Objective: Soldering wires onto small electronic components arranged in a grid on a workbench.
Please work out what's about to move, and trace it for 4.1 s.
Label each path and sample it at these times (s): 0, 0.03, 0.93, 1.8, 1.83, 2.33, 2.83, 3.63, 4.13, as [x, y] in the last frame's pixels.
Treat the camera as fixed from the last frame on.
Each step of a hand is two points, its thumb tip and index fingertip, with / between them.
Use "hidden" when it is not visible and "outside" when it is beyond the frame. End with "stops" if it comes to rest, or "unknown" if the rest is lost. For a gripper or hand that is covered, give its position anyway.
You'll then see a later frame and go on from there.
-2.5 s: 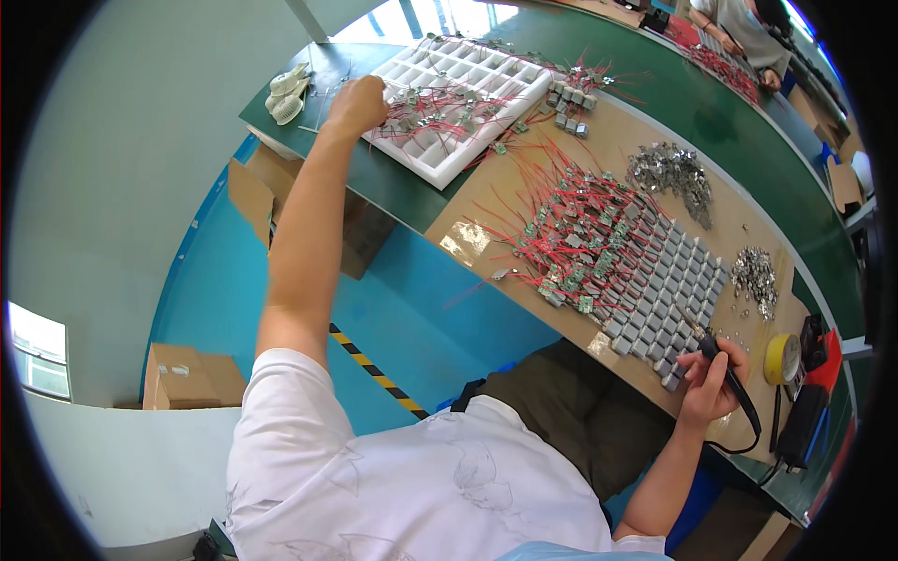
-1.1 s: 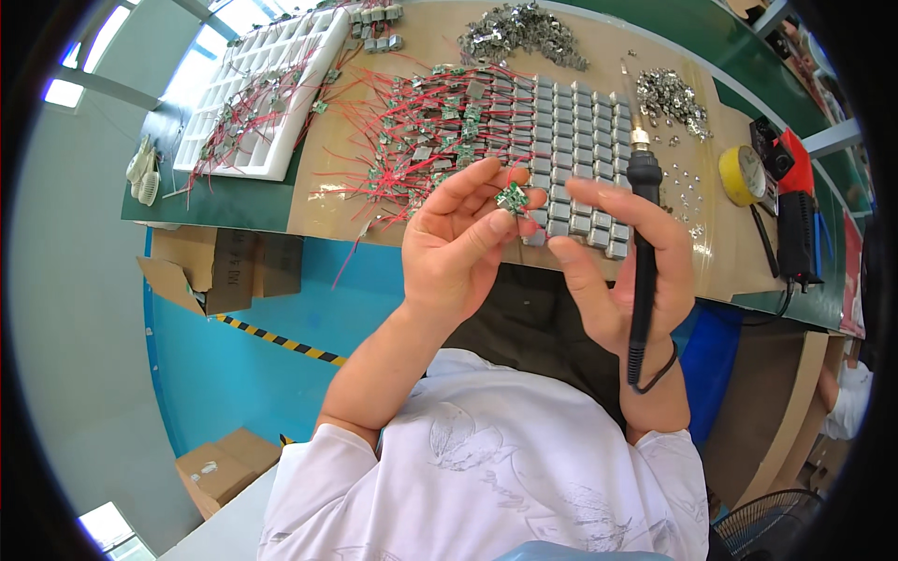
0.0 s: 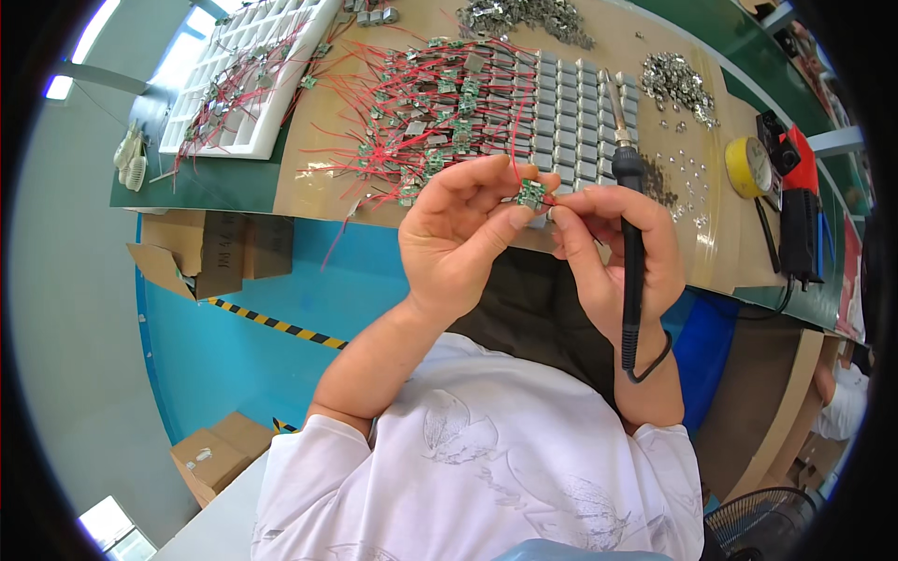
black soldering iron: [630, 180] [630, 179] [620, 179] [632, 177] [633, 177] [608, 185] [608, 171] [644, 162] [623, 198]
left hand: [516, 218]/[500, 157] [515, 217]/[500, 156] [503, 199]/[500, 161] [491, 195]/[486, 164] [489, 195]/[484, 164] [519, 223]/[525, 202] [528, 229]/[528, 221] [506, 194]/[503, 180] [500, 187]/[498, 182]
right hand: [561, 218]/[592, 192] [562, 218]/[591, 191] [557, 223]/[585, 190] [573, 221]/[599, 187] [575, 221]/[601, 187] [561, 236]/[579, 202] [558, 231]/[583, 180] [652, 184]/[643, 140] [637, 187]/[620, 177]

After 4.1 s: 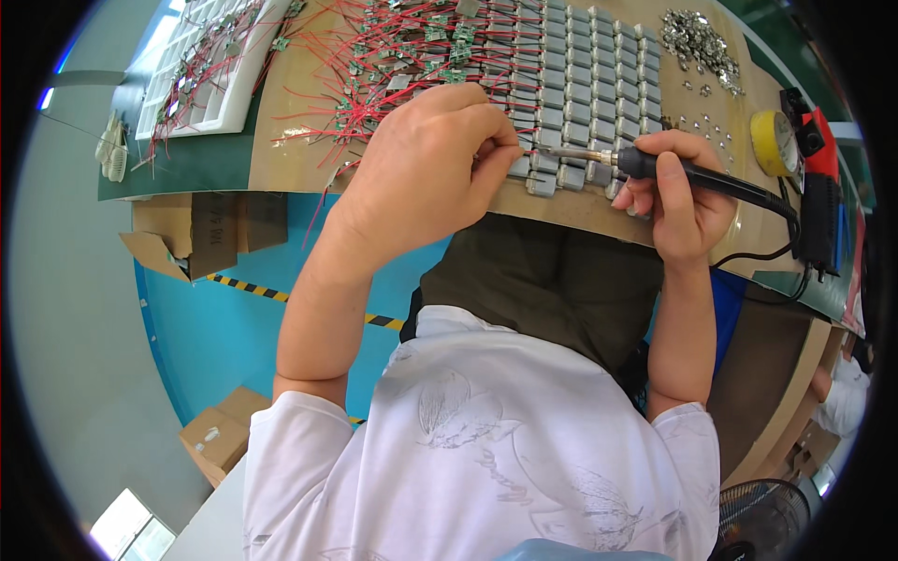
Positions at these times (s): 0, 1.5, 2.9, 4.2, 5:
black soldering iron: [645, 165] [647, 170] [646, 171] [641, 185] [642, 184]
right hand: [662, 154]/[643, 141] [662, 160]/[648, 145] [655, 160]/[645, 149] [655, 174]/[643, 163] [654, 177]/[643, 166]

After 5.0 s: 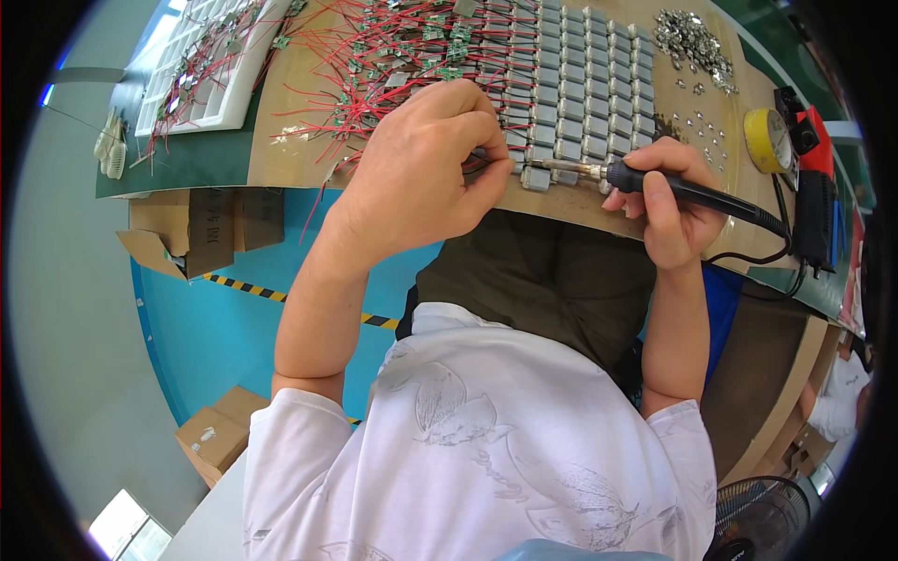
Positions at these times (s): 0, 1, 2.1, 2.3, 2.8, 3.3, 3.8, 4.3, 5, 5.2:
black soldering iron: [634, 178] [635, 181] [661, 166] [665, 161] [664, 155] [666, 161] [685, 100] [660, 108] [660, 113] [647, 114]
small green circuit board with red and black wires: [474, 163] [475, 163] hidden hidden [454, 167] [454, 167] [454, 167] hidden hidden hidden
small green circuit board with red and black wires: hidden hidden hidden hidden hidden hidden [403, 51] [529, 124] [511, 179] [491, 183]
left hand: [493, 160]/[489, 154] [497, 160]/[488, 156] [506, 168]/[498, 155] [505, 183]/[498, 154] [277, 37]/[271, 36] [269, 42]/[266, 47] [402, 68]/[409, 63] [472, 123]/[494, 65] [509, 159]/[522, 146] [516, 175]/[529, 146]
right hand: [647, 172]/[635, 161] [647, 174]/[635, 163] [678, 160]/[661, 141] [682, 159]/[666, 140] [682, 155]/[666, 135] [681, 157]/[666, 137] [651, 128]/[649, 90] [588, 156]/[611, 115] [592, 175]/[627, 124] [581, 181]/[614, 127]

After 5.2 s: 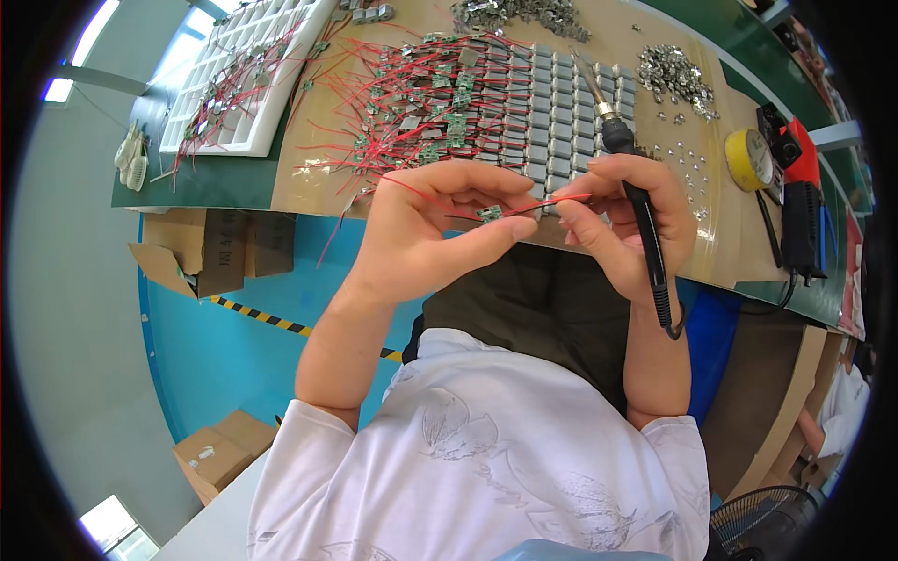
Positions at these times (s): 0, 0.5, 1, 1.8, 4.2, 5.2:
black soldering iron: [622, 147] [612, 160] [622, 202] [615, 210] [623, 210] [628, 218]
small green circuit board with red and black wires: [490, 213] [449, 200] [456, 219] [461, 218] [461, 219] hidden
left hand: [510, 205]/[522, 181] [498, 190]/[495, 181] [495, 202]/[490, 199] [498, 202]/[489, 201] [493, 200]/[490, 199] [501, 216]/[499, 197]
right hand: [567, 210]/[593, 161] [591, 201]/[595, 151] [637, 190]/[622, 179] [629, 197]/[614, 190] [641, 198]/[625, 193] [646, 204]/[632, 199]

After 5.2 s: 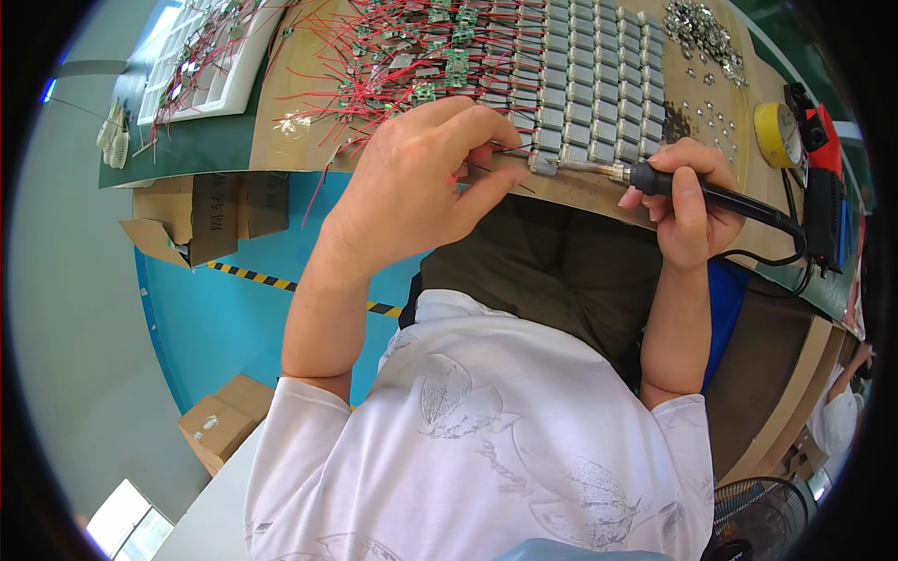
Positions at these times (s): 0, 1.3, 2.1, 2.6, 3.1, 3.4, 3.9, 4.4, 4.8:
black soldering iron: [657, 180] [641, 184] [640, 187] [644, 188] [643, 187] [646, 184] [661, 165] [591, 134] [584, 131]
left hand: [510, 168]/[508, 145] [502, 164]/[489, 163] stops
right hand: [678, 166]/[663, 159] [658, 175]/[645, 167] [661, 178]/[645, 168] [664, 178]/[649, 168] [663, 176]/[647, 166] [668, 176]/[651, 167] [683, 164]/[667, 140] [588, 184]/[565, 154] [588, 182]/[560, 155]

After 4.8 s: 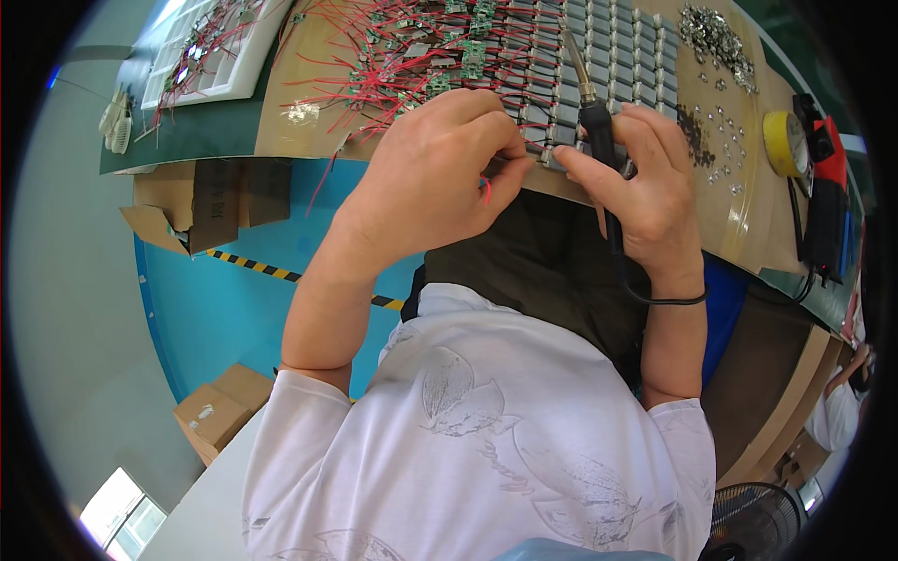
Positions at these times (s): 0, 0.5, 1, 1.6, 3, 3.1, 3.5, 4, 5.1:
black soldering iron: [598, 129] [625, 143] [736, 151] [734, 144] [703, 25] [712, 25] [722, 27] outside outside
small green circuit board with red and black wires: hidden hidden hidden hidden [635, 84] [624, 86] [624, 16] outside hidden
left hand: [516, 158]/[507, 153] [515, 165]/[509, 155] [477, 172]/[440, 118] outside [616, 90]/[617, 72] [619, 86]/[621, 75] [619, 7]/[600, 4] outside outside
right hand: [600, 180]/[573, 152] [598, 182]/[599, 167] [714, 151]/[716, 136] [715, 155]/[716, 137] [661, 79]/[682, 32] [670, 77]/[689, 31] [674, 55]/[699, 21] [648, 40]/outside outside

